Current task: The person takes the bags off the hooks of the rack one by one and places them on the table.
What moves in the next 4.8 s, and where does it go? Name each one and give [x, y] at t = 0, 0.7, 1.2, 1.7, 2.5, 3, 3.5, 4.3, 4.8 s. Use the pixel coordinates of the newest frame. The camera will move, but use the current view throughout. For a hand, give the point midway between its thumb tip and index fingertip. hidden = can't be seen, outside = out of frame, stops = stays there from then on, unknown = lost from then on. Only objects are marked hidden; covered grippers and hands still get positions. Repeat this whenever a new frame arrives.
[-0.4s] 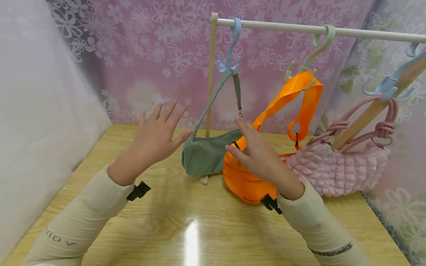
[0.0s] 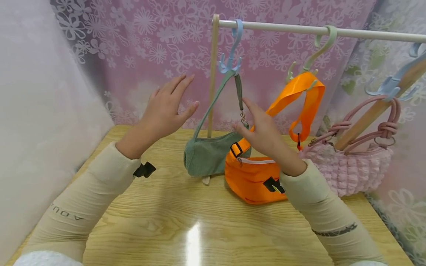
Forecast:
green corduroy shoulder bag: [211, 154] [211, 154] [211, 154] [211, 154] [211, 154] [211, 155] [211, 155] [214, 146] [217, 141]
left hand: [201, 91] [221, 49] [235, 30] [244, 31] stops
right hand: [241, 110] [244, 83] [241, 78] [240, 85] [240, 94] [242, 94] [244, 90] [250, 71] [253, 60]

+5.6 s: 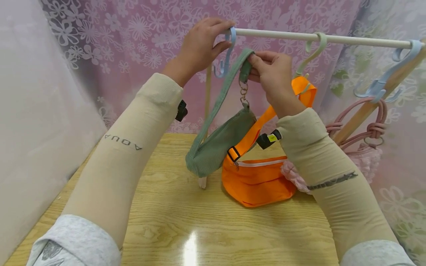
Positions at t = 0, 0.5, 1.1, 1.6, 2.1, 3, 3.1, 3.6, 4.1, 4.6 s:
green corduroy shoulder bag: [218, 143] [221, 146] [221, 149] [222, 152] [221, 153] [207, 150] [204, 151] [191, 157] [177, 178] [160, 181]
left hand: [237, 35] [237, 34] [206, 45] [216, 126] [217, 157] [186, 137] [181, 133] [163, 123] [149, 122] [128, 124]
right hand: [251, 54] [251, 55] [249, 55] [245, 55] [244, 54] [241, 59] [242, 60] [236, 74] [226, 100] [211, 121]

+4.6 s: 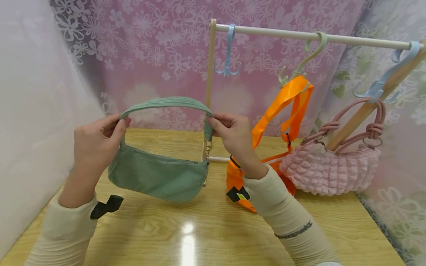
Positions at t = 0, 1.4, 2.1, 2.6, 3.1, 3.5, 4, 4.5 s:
green corduroy shoulder bag: hidden [134, 193] [139, 190] [142, 192] [144, 193] [145, 193] [146, 194] [150, 197]
left hand: [130, 118] [88, 140] [118, 138] [126, 148] [131, 154] [131, 156] [133, 157] [140, 143]
right hand: [212, 117] [166, 137] [174, 141] [174, 147] [177, 150] [175, 154] [172, 156] [170, 156]

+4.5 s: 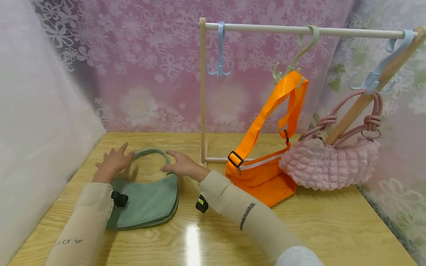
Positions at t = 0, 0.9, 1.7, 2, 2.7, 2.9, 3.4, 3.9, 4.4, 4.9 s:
left hand: [137, 147] [156, 121] [181, 98] [194, 91] [241, 62] [252, 57] [292, 38] [312, 32] [315, 36] [320, 36]
right hand: [168, 159] [182, 148] [234, 134] [250, 129] [294, 103] [300, 95] [307, 78] [302, 77] [299, 83] [296, 84]

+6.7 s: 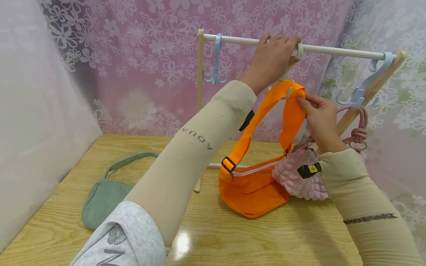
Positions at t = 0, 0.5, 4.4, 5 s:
orange crossbody bag: [252, 189] [253, 188] [246, 197] [238, 187]
left hand: [303, 51] [304, 52] [239, 90] [240, 106]
right hand: [302, 96] [306, 86] [295, 21] [287, 22]

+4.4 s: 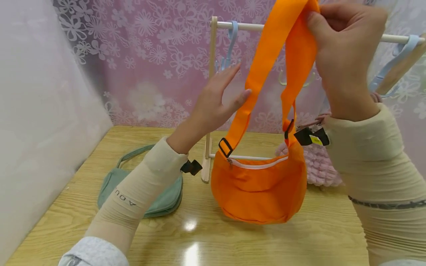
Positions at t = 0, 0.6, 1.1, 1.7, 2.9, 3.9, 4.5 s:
orange crossbody bag: [258, 186] [250, 176] [242, 182] [239, 184] [225, 201] stops
left hand: [250, 79] [251, 95] [236, 100] [222, 97] [200, 110] [203, 124] [199, 130]
right hand: [313, 2] [304, 3] [306, 14] [307, 38] [296, 84] [273, 103] [260, 115]

